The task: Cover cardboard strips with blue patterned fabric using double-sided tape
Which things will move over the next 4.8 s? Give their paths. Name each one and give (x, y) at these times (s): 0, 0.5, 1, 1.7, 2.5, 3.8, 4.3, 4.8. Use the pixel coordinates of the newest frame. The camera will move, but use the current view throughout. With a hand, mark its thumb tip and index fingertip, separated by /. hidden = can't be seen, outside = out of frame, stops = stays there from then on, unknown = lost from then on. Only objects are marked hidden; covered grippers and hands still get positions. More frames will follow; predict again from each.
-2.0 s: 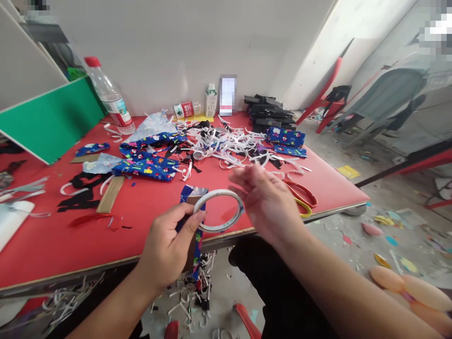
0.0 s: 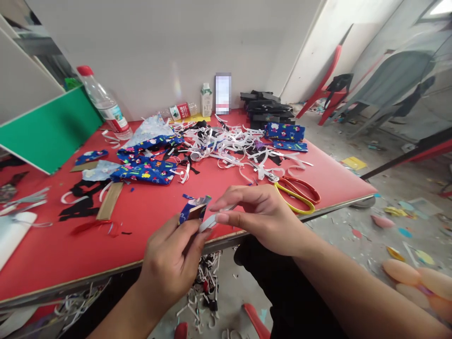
white double-sided tape roll: (214, 218) (213, 213) (223, 229) (217, 230) (230, 220) hidden (225, 208) (227, 189)
cardboard strip wrapped in blue patterned fabric: (194, 217) (190, 233) (199, 240) (200, 245) (200, 241) (195, 249) (191, 251) (199, 258)
left hand: (201, 229)/(208, 228) (197, 217)/(199, 223) (196, 208)/(188, 188) (198, 209)/(206, 226) (195, 204)/(201, 219) (200, 210)/(200, 214) (184, 200)/(187, 207) (192, 202)/(196, 207)
right hand: (211, 217)/(209, 211) (235, 183)/(211, 199) (207, 212)/(202, 219) (200, 213)/(198, 220) (208, 204)/(223, 214) (204, 216)/(204, 220) (235, 188)/(228, 168) (225, 175)/(225, 154)

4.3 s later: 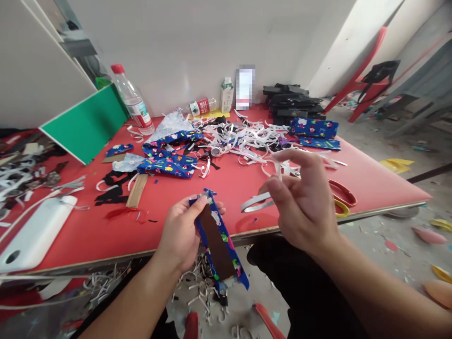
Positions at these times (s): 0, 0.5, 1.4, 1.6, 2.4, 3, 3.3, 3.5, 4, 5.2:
white double-sided tape roll: (258, 202) (251, 185) (240, 167) stops
cardboard strip wrapped in blue patterned fabric: (218, 242) (228, 250) (229, 194) (230, 194) (227, 194) (234, 198) (215, 194) (209, 203) (236, 234) (273, 264)
left hand: (211, 193)/(212, 200) (221, 195)/(221, 201) (211, 199)/(219, 207) (209, 201)/(220, 210) (204, 194)/(217, 202) (211, 202)/(220, 209) (190, 190)/(198, 200) (183, 185)/(194, 195) (210, 196)/(216, 205) (227, 234)/(230, 238)
right hand: (268, 183)/(264, 161) (253, 170)/(254, 149) (213, 211)/(208, 209) (214, 209)/(212, 210) (217, 211)/(218, 216) (216, 213)/(211, 214) (218, 236)/(220, 242) (226, 261)/(222, 268) (221, 209)/(225, 226) (241, 261)/(252, 267)

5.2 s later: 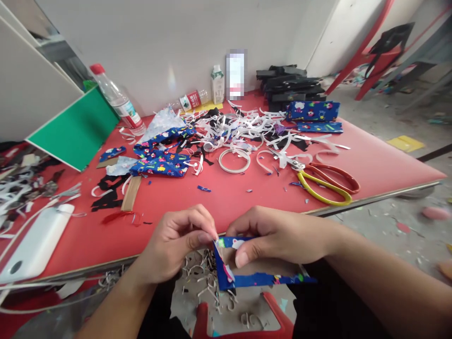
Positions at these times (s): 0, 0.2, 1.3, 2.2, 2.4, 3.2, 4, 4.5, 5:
cardboard strip wrapped in blue patterned fabric: (261, 265) (248, 256) (230, 235) (215, 211) (221, 212) (229, 251) (197, 254) (199, 259) (185, 257)
scissors with red and yellow handles: (315, 178) (315, 178) (315, 178) (315, 178) (315, 178) (315, 178) (315, 178) (312, 175) (299, 177)
left hand: (214, 235)/(217, 240) (217, 236)/(218, 248) (203, 213)/(211, 229) (212, 222)/(224, 208) (214, 219)/(227, 208) (205, 200)/(210, 215) (205, 194)/(210, 208) (208, 199)/(203, 207) (197, 205)/(202, 201)
right hand: (229, 263)/(242, 267) (222, 255)/(246, 259) (209, 222)/(217, 231) (217, 206)/(218, 214) (219, 201)/(221, 211) (211, 195)/(218, 201) (222, 199)/(214, 197) (318, 186)/(327, 182) unknown

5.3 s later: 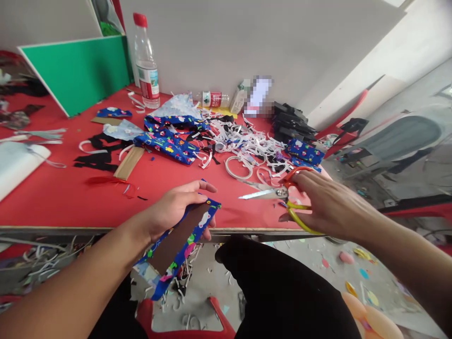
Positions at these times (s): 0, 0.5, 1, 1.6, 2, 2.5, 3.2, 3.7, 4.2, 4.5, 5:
cardboard strip wrapped in blue patterned fabric: (178, 244) (184, 244) (183, 244) (204, 235) (210, 224) (214, 225) (212, 226) (204, 231) (202, 231) (203, 231) (206, 232)
scissors with red and yellow handles: (288, 195) (261, 212) (257, 213) (273, 198) (254, 209) (247, 210) (242, 208) (244, 209) stops
left hand: (210, 197)/(215, 194) (209, 201)/(221, 196) (206, 202)/(216, 193) (208, 197)/(213, 188) (216, 209)/(218, 189) (216, 210)/(223, 191) (220, 205)/(228, 192) (218, 209)/(221, 180) (217, 211)/(223, 186) (217, 210)/(221, 182) (222, 212)/(225, 181)
right hand: (286, 206)/(285, 191) (259, 217)/(258, 205) (259, 217)/(265, 212) (263, 207)/(274, 203) (258, 215)/(263, 208) (253, 215)/(256, 207) (245, 214)/(249, 205) (250, 215)/(253, 209) (248, 214)/(254, 213) (250, 215)/(252, 212) (244, 218)/(250, 212)

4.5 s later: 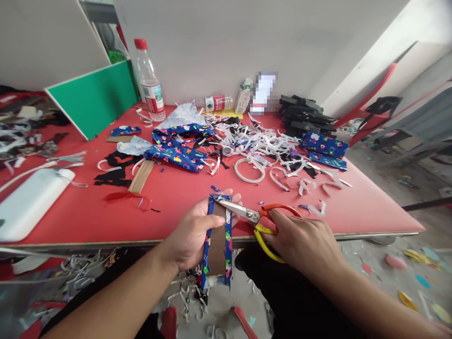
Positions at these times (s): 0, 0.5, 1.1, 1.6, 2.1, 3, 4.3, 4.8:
cardboard strip wrapped in blue patterned fabric: (218, 242) (220, 243) (224, 245) (222, 239) (214, 236) (227, 190) (252, 229) (235, 223)
scissors with red and yellow handles: (257, 218) (257, 217) (257, 221) (259, 216) (291, 193) (318, 202) stops
left hand: (229, 219)/(231, 189) (235, 222)/(236, 187) (237, 222)/(238, 185) (236, 218)/(239, 188) (228, 202)/(226, 194) (205, 156)/(206, 164) (246, 196)/(240, 198) (231, 190)/(221, 197)
right hand: (266, 221)/(269, 217) (260, 224)/(266, 217) (267, 223)/(269, 223) (261, 223)/(266, 215) (283, 204)/(295, 203) (243, 218)/(247, 213) (252, 187)/(241, 197) (250, 173)/(237, 160)

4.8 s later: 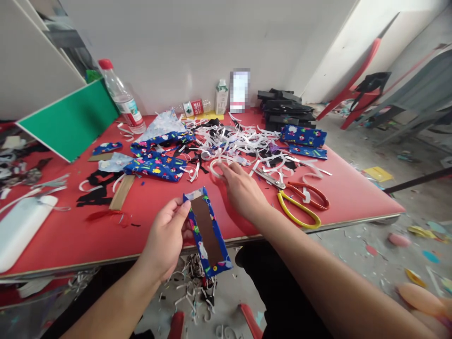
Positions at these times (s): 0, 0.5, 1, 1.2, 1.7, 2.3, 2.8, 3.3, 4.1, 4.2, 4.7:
white double-sided tape roll: (222, 168) (230, 178) (225, 220) (225, 220) (222, 221) (225, 233) (232, 246) (231, 239) (235, 224) (235, 226) (230, 225)
cardboard strip wrapped in blue patterned fabric: (207, 232) (208, 230) (207, 233) (207, 233) (207, 234) (208, 228) (207, 230) (211, 239) (205, 238) (206, 241) (206, 245)
left hand: (199, 200)/(195, 206) (202, 206)/(203, 208) (206, 208)/(216, 203) (205, 208)/(218, 206) (205, 209)/(215, 219) (208, 210)/(215, 219) (203, 209)/(208, 223) (209, 214)/(215, 208) (199, 204)/(204, 201) (199, 204)/(203, 199) (208, 210)/(205, 216)
right hand: (226, 178)/(214, 165) (227, 175)/(222, 174) (209, 206)/(208, 217) (207, 204)/(206, 214) (205, 206)/(205, 219) (208, 214)/(206, 213) (206, 212)/(213, 218) (207, 207)/(210, 221) (213, 201)/(221, 215) (212, 203)/(219, 216) (216, 213)/(213, 211)

